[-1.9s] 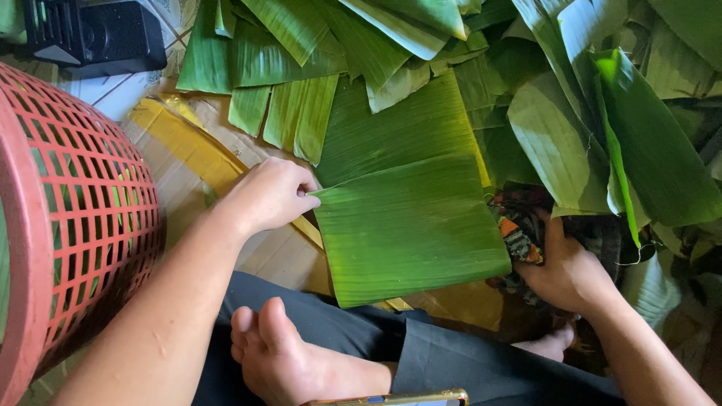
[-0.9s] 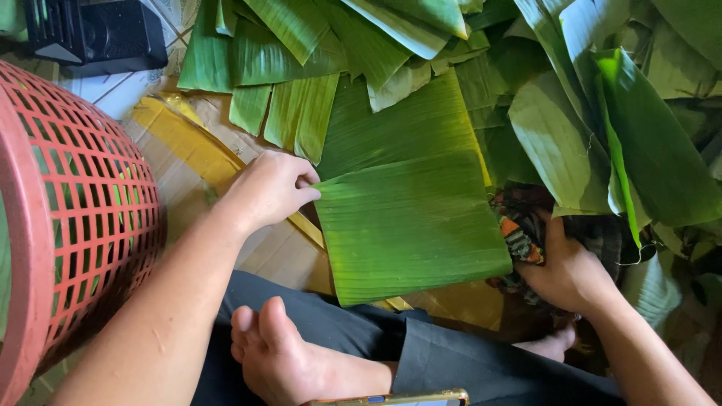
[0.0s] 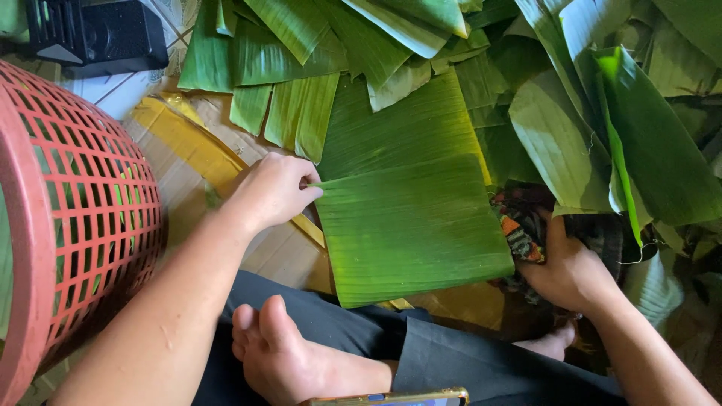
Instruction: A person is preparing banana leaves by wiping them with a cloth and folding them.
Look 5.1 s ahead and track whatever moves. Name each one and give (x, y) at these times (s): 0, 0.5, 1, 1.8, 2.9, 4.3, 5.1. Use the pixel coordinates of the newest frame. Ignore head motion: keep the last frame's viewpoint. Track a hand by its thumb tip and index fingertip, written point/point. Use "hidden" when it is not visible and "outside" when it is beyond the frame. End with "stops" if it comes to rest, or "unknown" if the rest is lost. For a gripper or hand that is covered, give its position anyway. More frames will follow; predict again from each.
left hand: (313, 191)/(312, 187) (324, 195)/(320, 203) (312, 189)/(311, 212) (327, 190)/(330, 196) (327, 177)/(327, 189) (324, 200)/(325, 192) (326, 204)/(324, 195)

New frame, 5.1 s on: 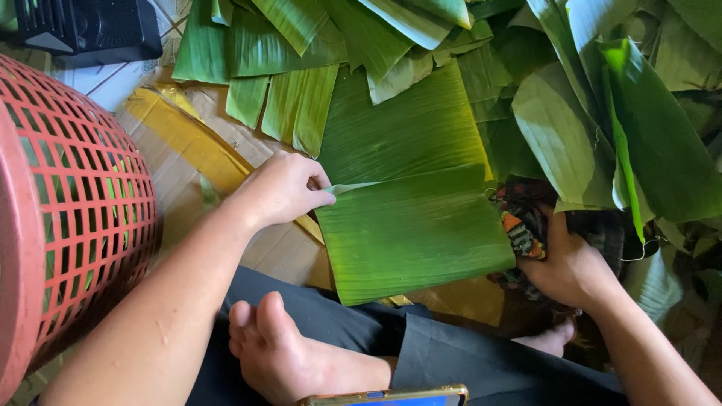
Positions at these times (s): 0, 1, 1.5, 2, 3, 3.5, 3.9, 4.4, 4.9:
left hand: (327, 199)/(324, 190) (325, 183)/(322, 185) (317, 189)/(317, 186) (320, 205)/(317, 191) (325, 183)/(317, 184) (317, 188)/(318, 184) (316, 181)/(315, 180) (318, 180)/(321, 177) (320, 188)/(321, 181)

